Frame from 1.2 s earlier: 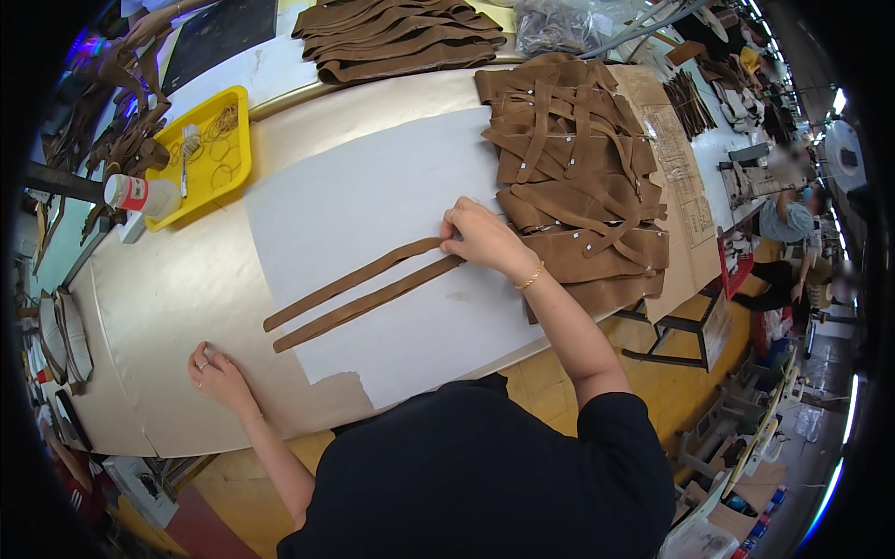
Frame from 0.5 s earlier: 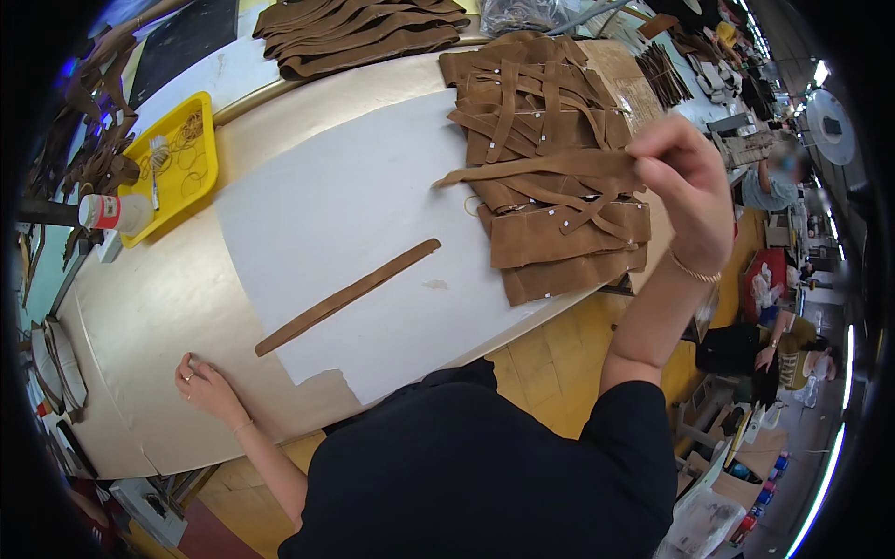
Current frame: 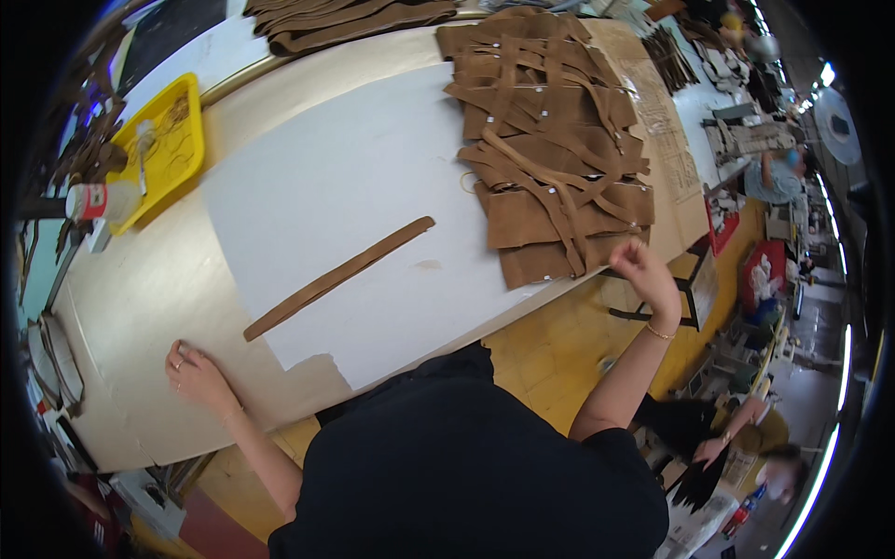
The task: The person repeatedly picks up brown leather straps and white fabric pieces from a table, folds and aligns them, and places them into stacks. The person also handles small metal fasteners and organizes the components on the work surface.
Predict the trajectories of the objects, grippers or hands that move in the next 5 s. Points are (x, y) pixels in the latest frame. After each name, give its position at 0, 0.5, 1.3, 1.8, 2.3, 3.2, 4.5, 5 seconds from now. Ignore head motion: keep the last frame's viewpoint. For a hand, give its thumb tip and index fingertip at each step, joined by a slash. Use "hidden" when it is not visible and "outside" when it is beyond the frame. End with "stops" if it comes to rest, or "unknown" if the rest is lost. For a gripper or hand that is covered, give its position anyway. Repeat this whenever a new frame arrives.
brown leather strap: (340, 274) (333, 276) (723, 166) hidden hidden hidden hidden hidden
bunch of brown leather straps: hidden hidden hidden (89, 122) (89, 122) (89, 122) (96, 121) (52, 146)
left hand: (185, 352)/(176, 343) (186, 350)/(178, 341) (196, 349)/(186, 339) (196, 339)/(182, 329) (130, 274)/(121, 265) (138, 275)/(131, 266) stops
right hand: (613, 261)/(614, 256) (431, 228)/(430, 214) (779, 166)/(771, 146) (418, 237)/(404, 199) (116, 321)/(107, 309) (73, 162)/(76, 109) (77, 150)/(85, 130) unknown

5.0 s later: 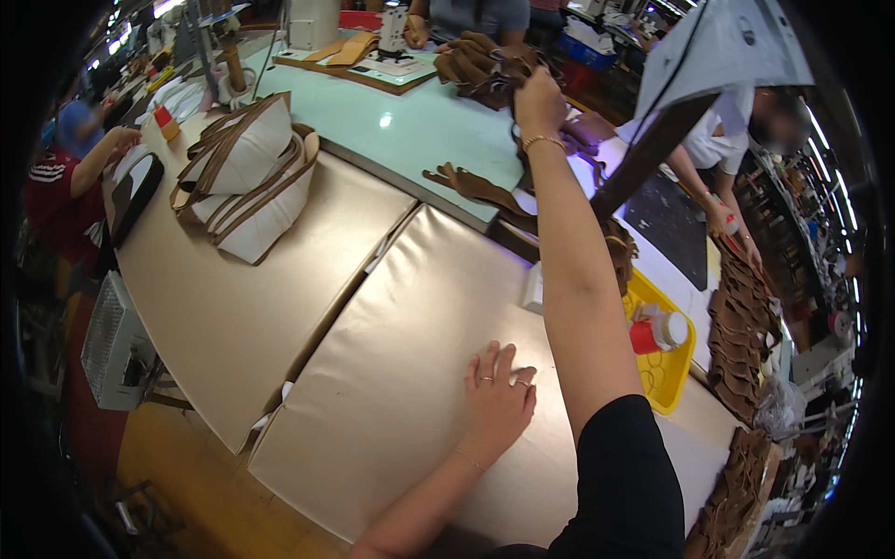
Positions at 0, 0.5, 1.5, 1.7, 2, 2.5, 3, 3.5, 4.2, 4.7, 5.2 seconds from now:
bunch of brown leather straps: (537, 106) (642, 371) (625, 482) stops
brown leather strap: hidden (586, 167) (586, 167) (586, 167) (607, 193) (698, 462) (677, 464) stops
brown leather strap: hidden hidden hidden hidden hidden hidden hidden (719, 305) (764, 461) (748, 523) (638, 546)
left hand: (530, 386)/(529, 371) (497, 362)/(500, 348) (495, 369)/(501, 358) (487, 375)/(495, 363) (490, 372)/(497, 360) (485, 356)/(490, 348) (484, 347)/(487, 339) (488, 342)/(488, 333) (673, 451)/(689, 427) (701, 533)/(694, 531) (583, 553)/(566, 552)
right hand: (524, 82)/(535, 78) (677, 384)/(696, 349) (607, 176)/(619, 145) (576, 183)/(583, 161) (628, 184)/(628, 189) (712, 474)/(716, 441) (695, 504)/(697, 480) (720, 357)/(701, 344) (772, 454)/(770, 433) (773, 507)/(765, 502) (671, 525)/(670, 518)

